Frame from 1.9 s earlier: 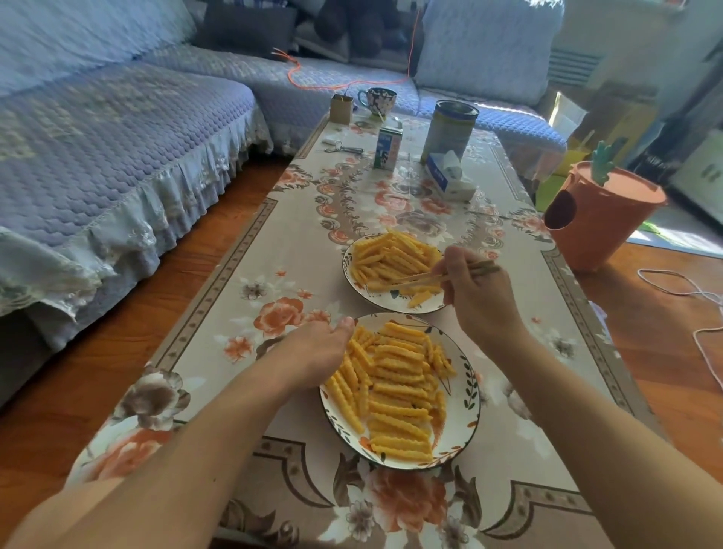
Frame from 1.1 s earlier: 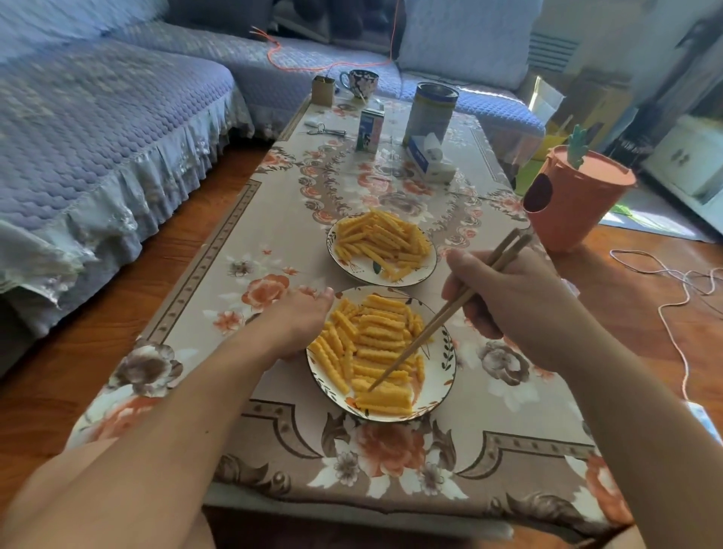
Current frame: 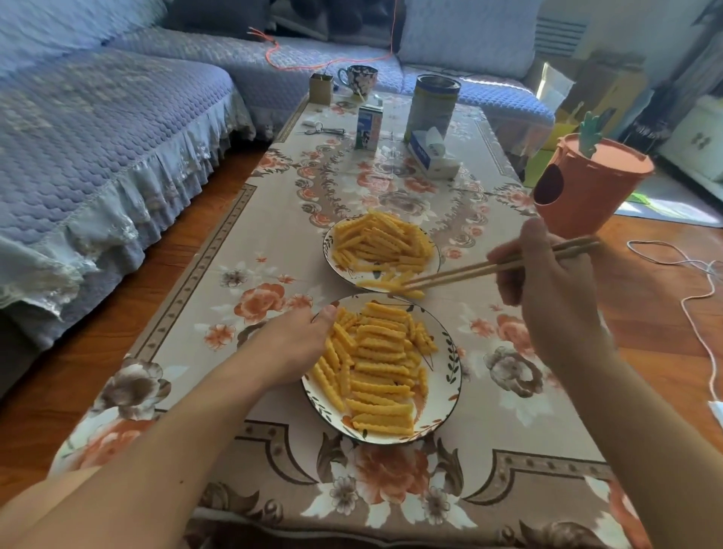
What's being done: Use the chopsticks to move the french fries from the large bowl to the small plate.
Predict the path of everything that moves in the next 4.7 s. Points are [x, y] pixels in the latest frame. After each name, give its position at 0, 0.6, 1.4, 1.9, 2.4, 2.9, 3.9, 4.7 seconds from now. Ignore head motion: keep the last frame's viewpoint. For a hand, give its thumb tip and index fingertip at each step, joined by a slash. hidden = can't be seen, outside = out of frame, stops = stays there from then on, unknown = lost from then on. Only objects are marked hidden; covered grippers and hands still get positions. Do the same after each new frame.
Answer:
pair of wooden chopsticks: [493, 267] [515, 353] [461, 215] [449, 217] [499, 284] [545, 295] [513, 225] [496, 229]
long crinkle-cut french fry: [390, 288] [382, 391] [394, 395] stops
crinkle-cut french fry: hidden hidden hidden [396, 217] [382, 311] hidden hidden hidden
left hand: [331, 300]/[318, 337] [327, 304]/[329, 321] [320, 326]/[322, 344] [291, 306]/[301, 305] [287, 316]/[288, 302] stops
right hand: [535, 219]/[491, 259] [529, 297]/[512, 343] [479, 190]/[460, 206] [459, 186]/[439, 203] [515, 236]/[479, 275] [563, 248]/[532, 280] [530, 179]/[498, 215] [505, 193]/[487, 217]

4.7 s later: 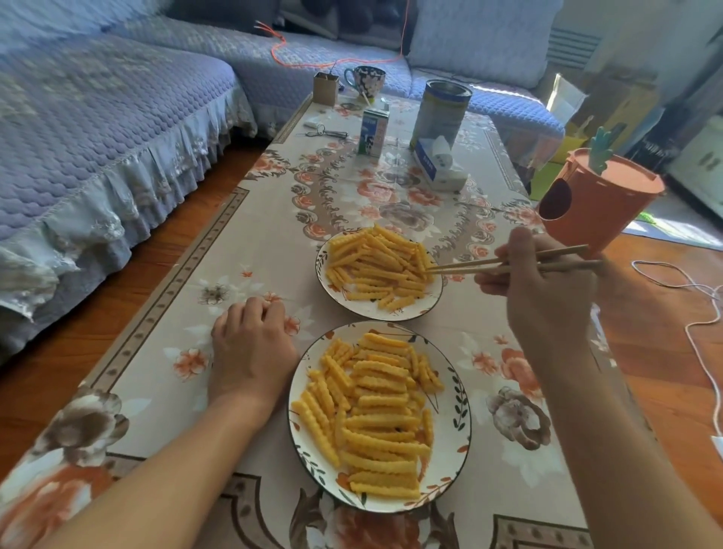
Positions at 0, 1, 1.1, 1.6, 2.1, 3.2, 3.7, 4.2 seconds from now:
pair of wooden chopsticks: [511, 263] [531, 348] [557, 328] [491, 254] [539, 271] [500, 265] [511, 271] [499, 271]
crinkle-cut french fry: [423, 265] [381, 388] stops
crinkle-cut french fry: hidden hidden hidden [427, 262] [407, 289] [384, 374] stops
right hand: [524, 222]/[501, 248] [541, 289]/[515, 330] [567, 267]/[537, 307] [502, 211]/[482, 243] [571, 214]/[530, 256] [511, 223]/[486, 250] [534, 223]/[499, 260] [512, 223]/[484, 260]

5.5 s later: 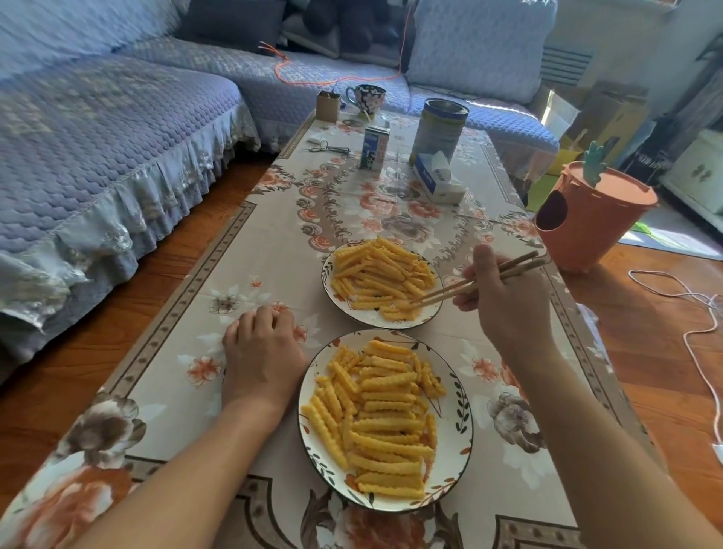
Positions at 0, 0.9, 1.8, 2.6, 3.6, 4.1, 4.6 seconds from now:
pair of wooden chopsticks: [477, 282] [490, 281] [532, 339] [486, 293] [464, 286] [497, 294] [478, 273]
crinkle-cut french fry: hidden [416, 293] [393, 357] hidden hidden hidden hidden
short crinkle-cut french fry: [398, 315] [398, 315] [398, 315] [401, 317] [388, 306] [383, 334] hidden
right hand: [481, 242]/[463, 274] [492, 246]/[474, 268] [557, 289]/[516, 325] [487, 252]/[472, 284] [469, 249]/[453, 274] [516, 243]/[487, 282] [477, 235]/[461, 262]

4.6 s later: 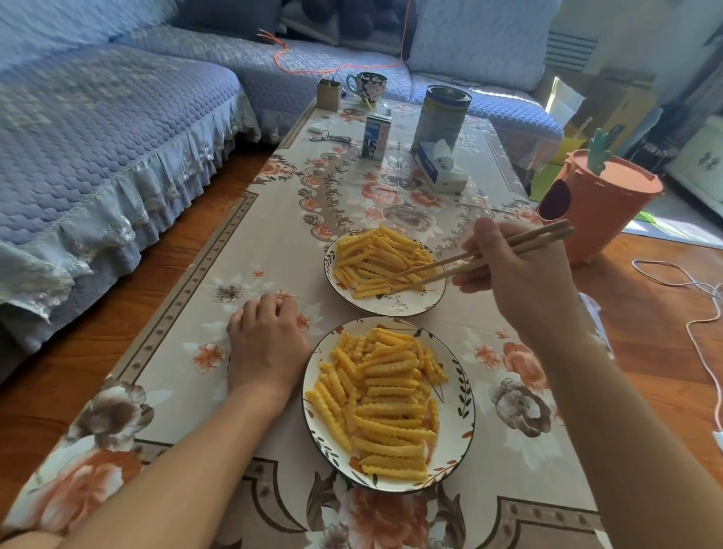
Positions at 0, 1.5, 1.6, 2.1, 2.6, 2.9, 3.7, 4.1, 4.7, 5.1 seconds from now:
pair of wooden chopsticks: [480, 258] [455, 282] [468, 265] [450, 271] [473, 287] [494, 263] [443, 311] [500, 262] [501, 275] [436, 324]
crinkle-cut french fry: hidden hidden [375, 286] [377, 298] [358, 343] [357, 344] hidden hidden hidden hidden
crinkle-cut french fry: hidden hidden hidden hidden [406, 287] [406, 287] [335, 347] [336, 356] hidden hidden
crinkle-cut french fry: hidden hidden hidden hidden hidden hidden hidden hidden [388, 308] [327, 371]
right hand: [480, 220]/[464, 248] [457, 234]/[445, 269] [472, 225]/[457, 254] [453, 233]/[438, 263] [482, 241]/[460, 273] [498, 229]/[479, 254] [455, 255]/[428, 300] [505, 213]/[480, 248] [523, 223]/[488, 267] [442, 267]/[419, 313]

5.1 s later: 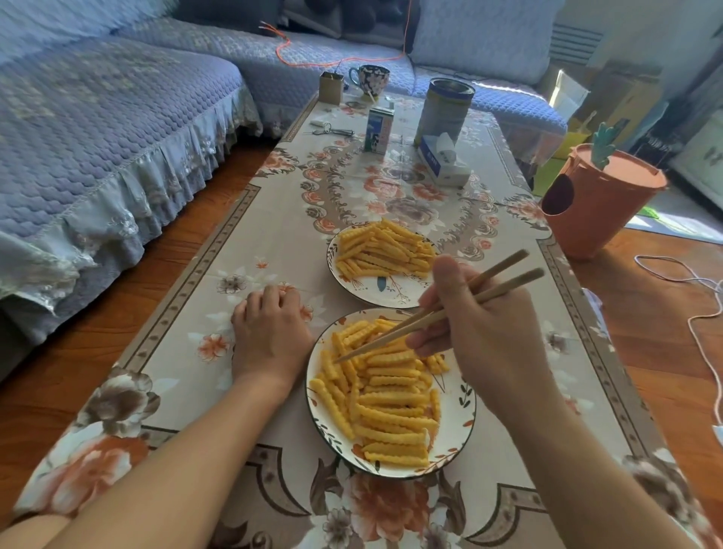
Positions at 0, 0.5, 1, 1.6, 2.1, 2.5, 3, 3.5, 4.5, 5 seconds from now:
pair of wooden chopsticks: [438, 312] [489, 251] [514, 251] [470, 296] [440, 259] [447, 256] [589, 334] [584, 303] [475, 234] [486, 228]
crinkle-cut french fry: hidden [424, 259] [416, 271] [363, 335] hidden hidden hidden hidden hidden hidden
crinkle-cut french fry: hidden hidden hidden hidden [375, 273] [383, 284] [439, 352] [441, 402] stops
crinkle-cut french fry: hidden hidden hidden hidden hidden hidden hidden hidden [365, 294] [375, 269]
right hand: [445, 257]/[422, 302] [495, 219]/[478, 237] [535, 207]/[501, 243] [483, 238]/[451, 284] [440, 226]/[425, 249] [445, 221]/[432, 247] [635, 272]/[571, 322] [603, 256]/[565, 284] [489, 183]/[468, 224] [504, 188]/[477, 220]

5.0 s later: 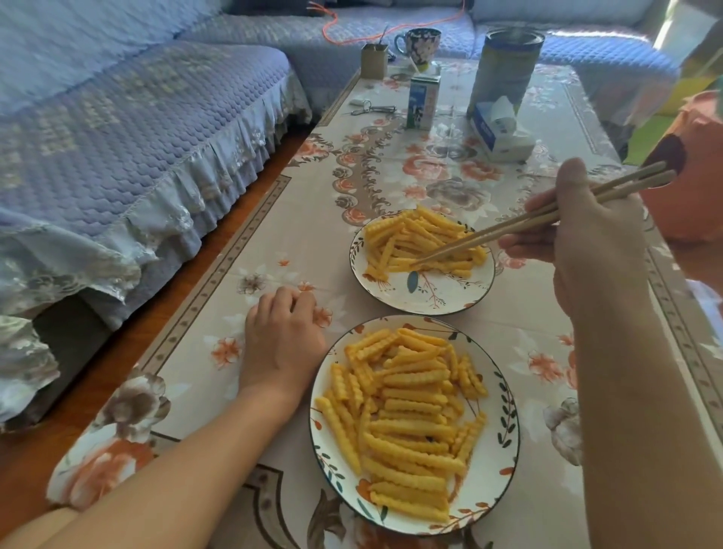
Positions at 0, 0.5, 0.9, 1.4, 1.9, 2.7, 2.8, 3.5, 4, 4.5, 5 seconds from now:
pair of wooden chopsticks: [539, 217] [508, 233] [493, 253] [407, 314] [510, 228] [417, 312] [420, 312] [462, 241] [453, 247] [448, 244] [443, 247]
crinkle-cut french fry: [403, 266] [413, 282] [365, 344] [329, 432] [334, 442] hidden hidden hidden hidden hidden hidden
crinkle-cut french fry: hidden [399, 293] [399, 293] [399, 293] [399, 293] [347, 446] [356, 451] stops
right hand: [567, 160]/[526, 207] [509, 185]/[493, 225] [503, 174]/[484, 233] [389, 231]/[393, 295] [507, 183]/[486, 221] [396, 228]/[401, 302] [397, 233]/[406, 300] [456, 199]/[440, 230] [454, 202]/[435, 236] [448, 199]/[429, 234] [438, 210]/[426, 240]

